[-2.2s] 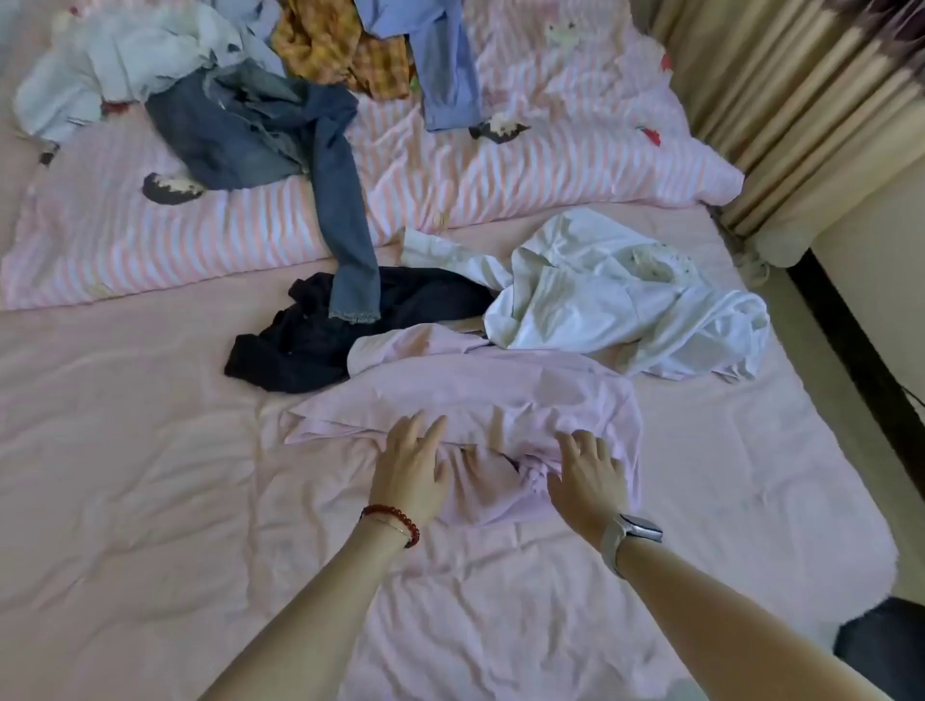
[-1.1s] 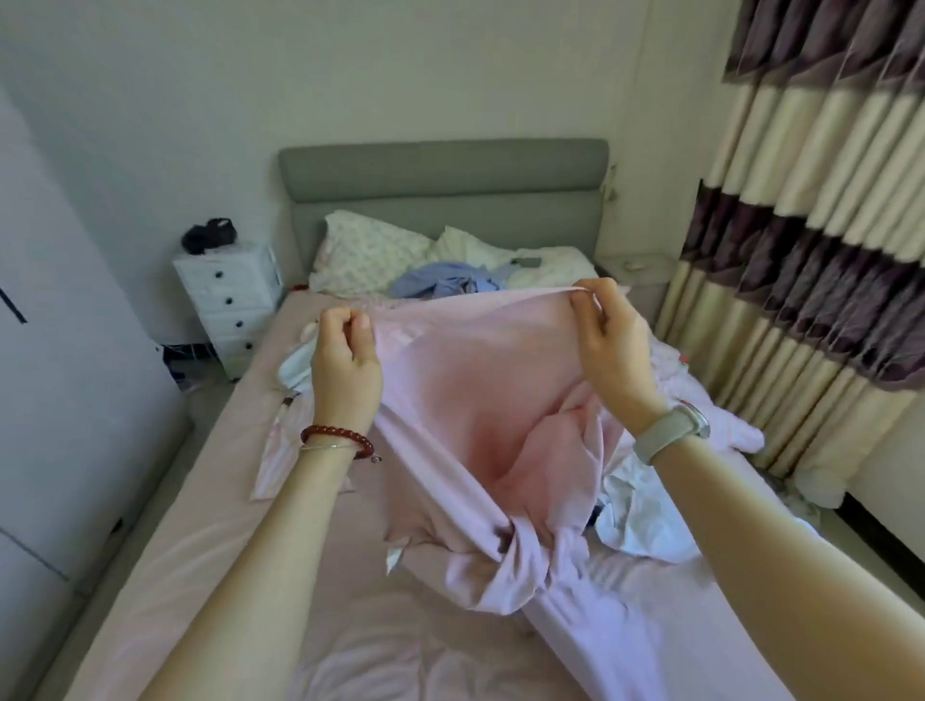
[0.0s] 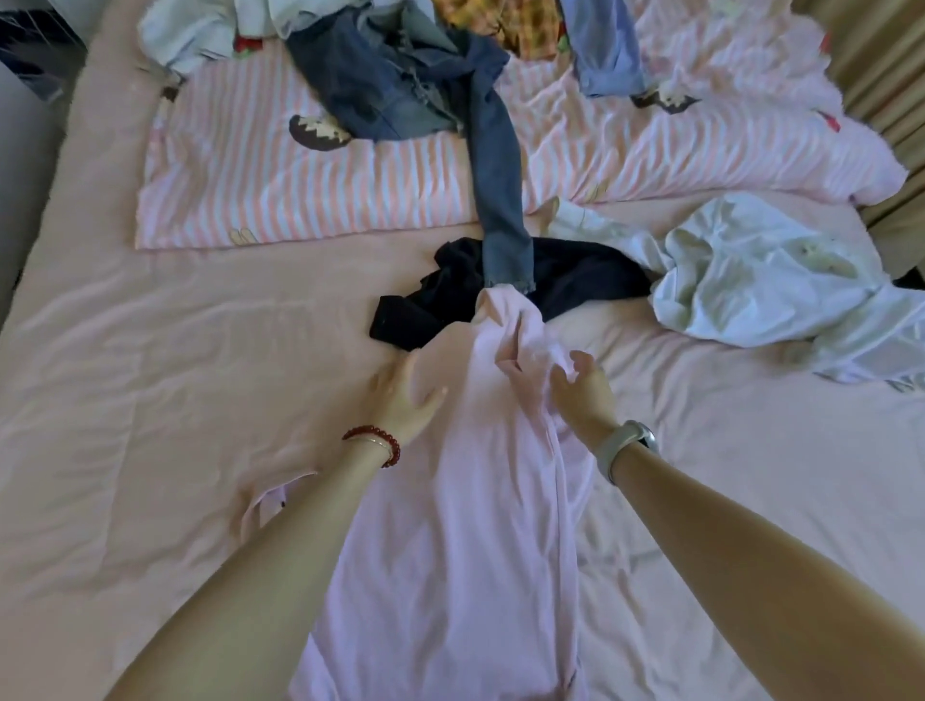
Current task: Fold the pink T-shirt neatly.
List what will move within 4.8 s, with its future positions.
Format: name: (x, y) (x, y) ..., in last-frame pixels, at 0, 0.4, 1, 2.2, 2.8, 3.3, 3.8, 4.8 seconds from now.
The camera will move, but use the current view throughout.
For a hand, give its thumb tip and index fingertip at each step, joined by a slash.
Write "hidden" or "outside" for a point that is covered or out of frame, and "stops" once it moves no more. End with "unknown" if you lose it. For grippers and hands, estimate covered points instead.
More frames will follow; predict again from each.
pink T-shirt: (462, 520) (460, 522) (475, 531) (467, 607) outside hidden hidden outside
left hand: (438, 384)/(414, 345) (433, 434)/(434, 433) (498, 456)/(482, 436) (482, 521)/(485, 529) (561, 510)/(535, 422) unknown
right hand: (558, 367)/(569, 353) (517, 364)/(525, 340) (626, 416)/(610, 403) (596, 567)/(584, 567) outside/(872, 469) unknown

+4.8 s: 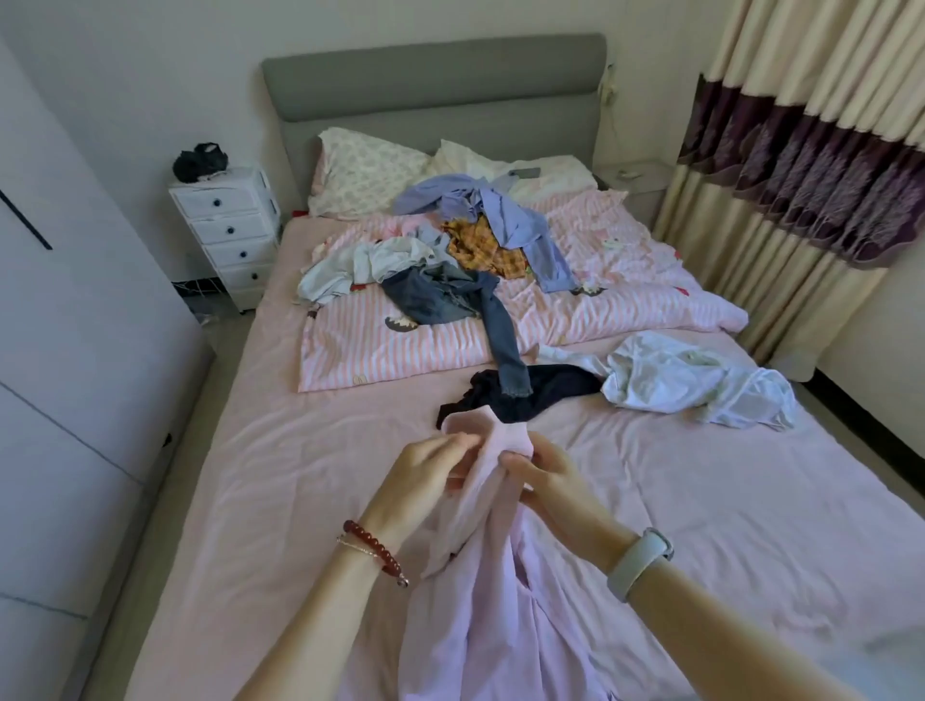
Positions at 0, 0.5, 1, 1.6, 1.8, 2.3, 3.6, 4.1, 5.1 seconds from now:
pink T-shirt: (477, 593) (586, 571) (648, 631) outside hidden outside (473, 470) (484, 463) (468, 503)
left hand: (467, 436)/(496, 443) (548, 426)/(538, 441) (523, 407)/(519, 407) outside unknown
right hand: (500, 452)/(485, 443) (640, 414)/(636, 389) (666, 489)/(640, 433) outside outside (748, 378)/(790, 409) (624, 446)/(622, 448) (631, 451)/(637, 458) (498, 496)/(500, 475)

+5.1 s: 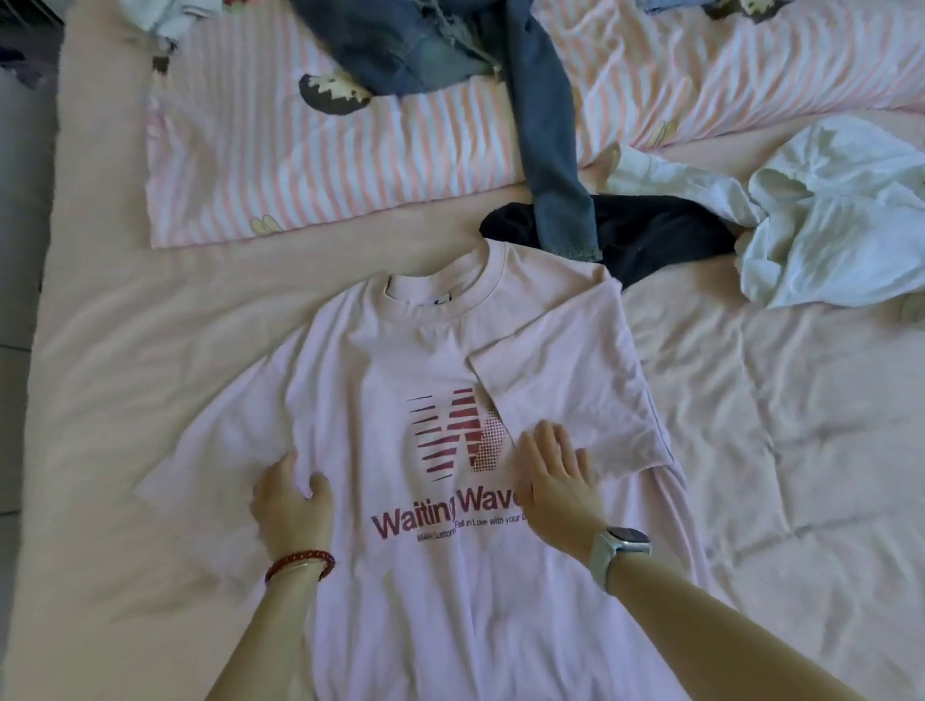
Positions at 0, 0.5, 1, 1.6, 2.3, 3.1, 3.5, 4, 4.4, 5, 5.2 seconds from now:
pink T-shirt: (470, 484) (470, 490) (371, 519) (451, 498) (468, 492) (468, 467) (462, 476) (468, 608) (484, 605) (483, 593) (482, 585)
left hand: (311, 476)/(300, 457) (193, 515)/(211, 532) (185, 450)/(176, 408) (317, 513)/(285, 465) (378, 441)/(369, 397) (354, 336)/(312, 288) (317, 342)/(303, 362) (317, 691)/(344, 638) (331, 573)/(335, 546) (286, 507)/(276, 514) (257, 464)/(250, 475)
right hand: (523, 472)/(525, 424) (385, 513)/(384, 468) (382, 474)/(384, 458) (392, 479)/(389, 492) (396, 514)/(418, 452) (535, 285)/(557, 234) (556, 295)/(570, 297) (668, 607)/(637, 575) (638, 530)/(624, 511) (641, 423)/(640, 415) (661, 381)/(661, 372)

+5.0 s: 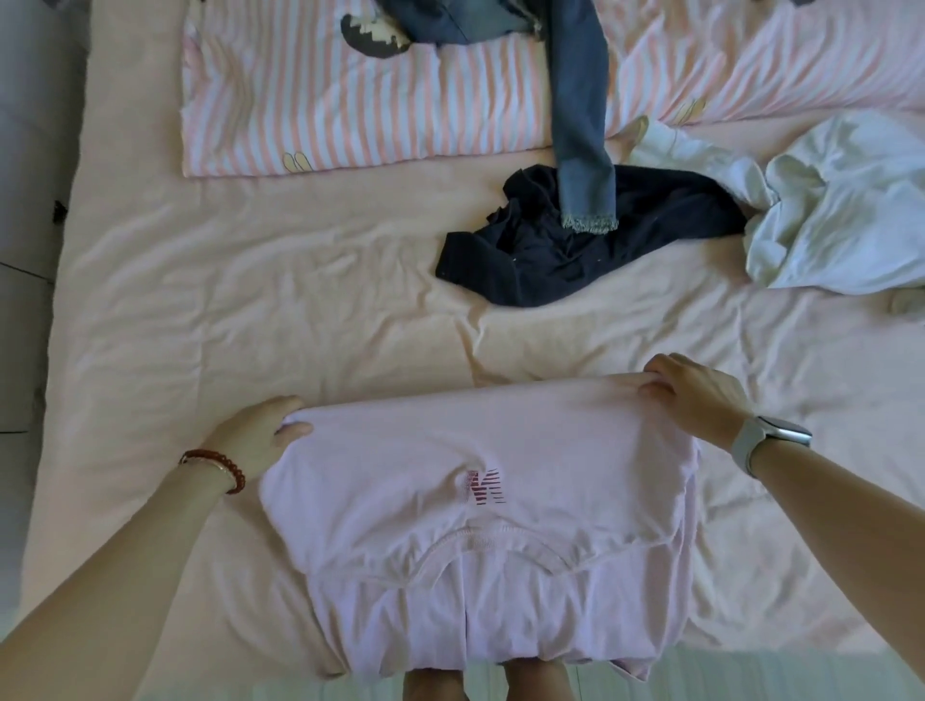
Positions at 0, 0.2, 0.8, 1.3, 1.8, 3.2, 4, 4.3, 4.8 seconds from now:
pink T-shirt: (484, 513) (487, 500) (481, 490) (493, 534) (491, 534) (486, 521) (494, 530) (452, 554) (379, 555)
left hand: (306, 423)/(297, 427) (285, 376)/(279, 385) (250, 386)/(258, 377) (279, 644)/(296, 612) (304, 545)/(298, 524) (445, 453)/(430, 415) (527, 539)/(515, 490) (411, 530)/(424, 517) (299, 566)/(284, 577)
right hand: (646, 376)/(644, 371) (671, 334)/(671, 328) (717, 347)/(708, 337) (711, 588)/(699, 578) (666, 568)/(657, 547) (716, 411)/(716, 434) (684, 538)/(689, 544) (527, 541)/(532, 544) (381, 566)/(372, 525)

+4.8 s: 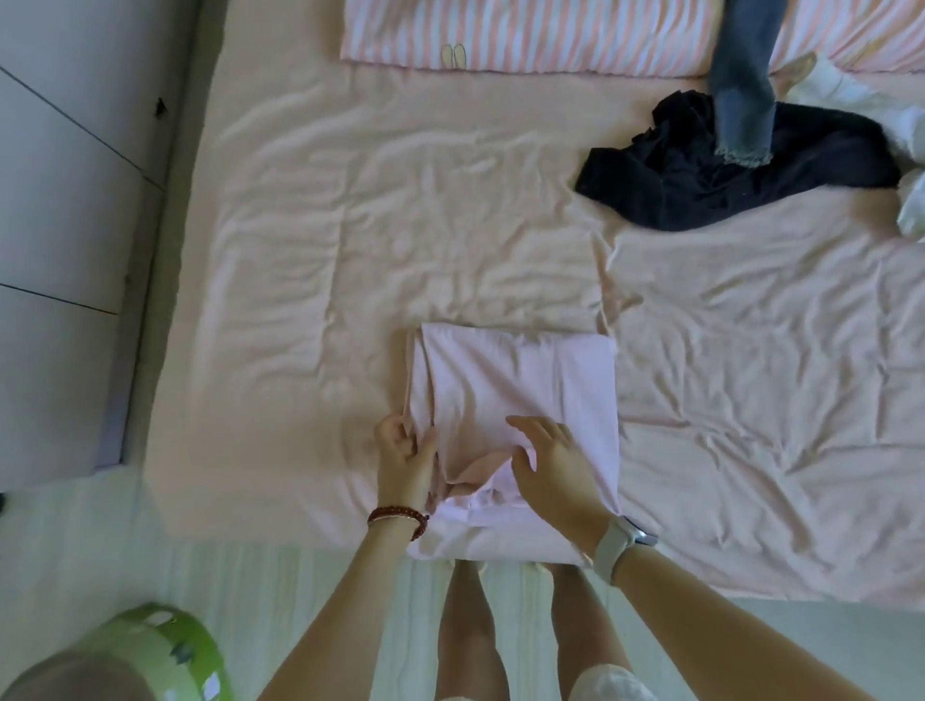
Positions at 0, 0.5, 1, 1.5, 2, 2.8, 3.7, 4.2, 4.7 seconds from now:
pink T-shirt: (513, 434) (512, 436) (513, 441) (508, 438) (512, 442) (513, 446) (510, 446) (512, 450) (482, 424)
left hand: (433, 435)/(421, 441) (456, 476)/(444, 490) (429, 475)/(435, 493) (424, 490)/(428, 499) (420, 528)/(421, 499) (418, 528)/(420, 530) (422, 378)/(402, 379) (440, 351)/(419, 341) (392, 348)/(368, 312)
right hand: (518, 442)/(507, 407) (516, 508)/(494, 489) (609, 536)/(604, 516) (616, 591)/(612, 575) (601, 544)/(592, 542) (578, 491)/(576, 445) (599, 422)/(616, 395) (596, 419)/(603, 409) (573, 389)/(572, 353)

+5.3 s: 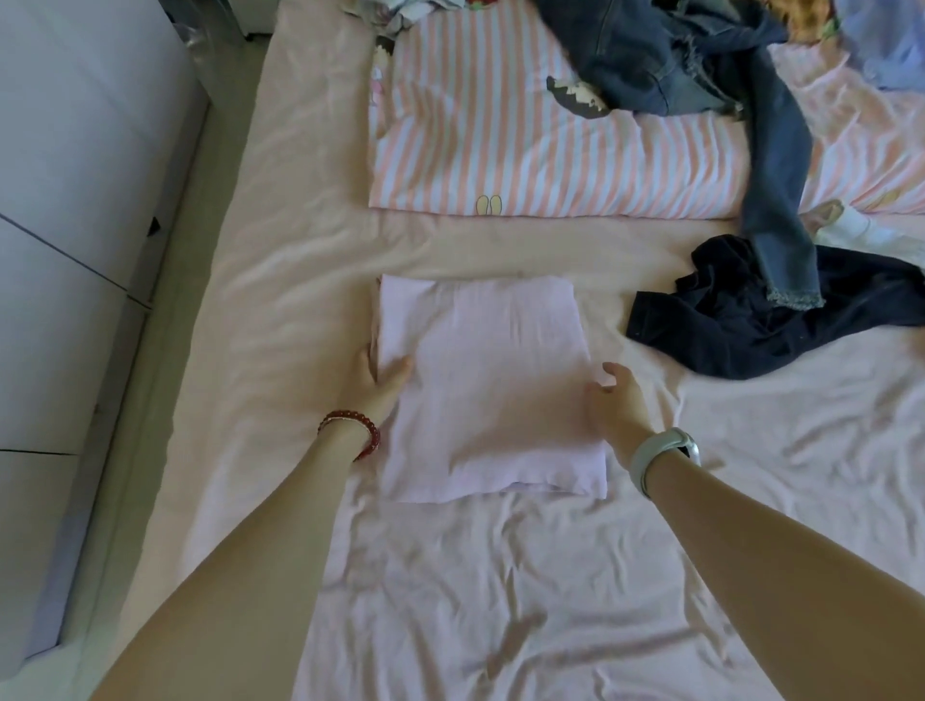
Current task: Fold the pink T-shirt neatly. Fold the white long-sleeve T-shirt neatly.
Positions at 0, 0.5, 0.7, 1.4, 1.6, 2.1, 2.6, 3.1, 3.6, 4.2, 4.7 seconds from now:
pink T-shirt: (488, 387) (521, 399) (519, 399) (505, 395) stops
white long-sleeve T-shirt: (874, 234) (874, 234) (874, 234) (874, 234) (874, 234) (874, 234) outside outside outside outside hidden
left hand: (408, 351)/(385, 339) (434, 373)/(399, 342) (418, 382)/(376, 352) (461, 468)/(432, 411) (603, 482)/(582, 414) (918, 466)/(899, 395) outside/(900, 406) outside outside outside unknown
right hand: (589, 382)/(600, 357) (625, 415)/(621, 420) (633, 426)/(645, 399) (634, 496)/(631, 440) (729, 509)/(728, 462) outside outside outside outside outside unknown

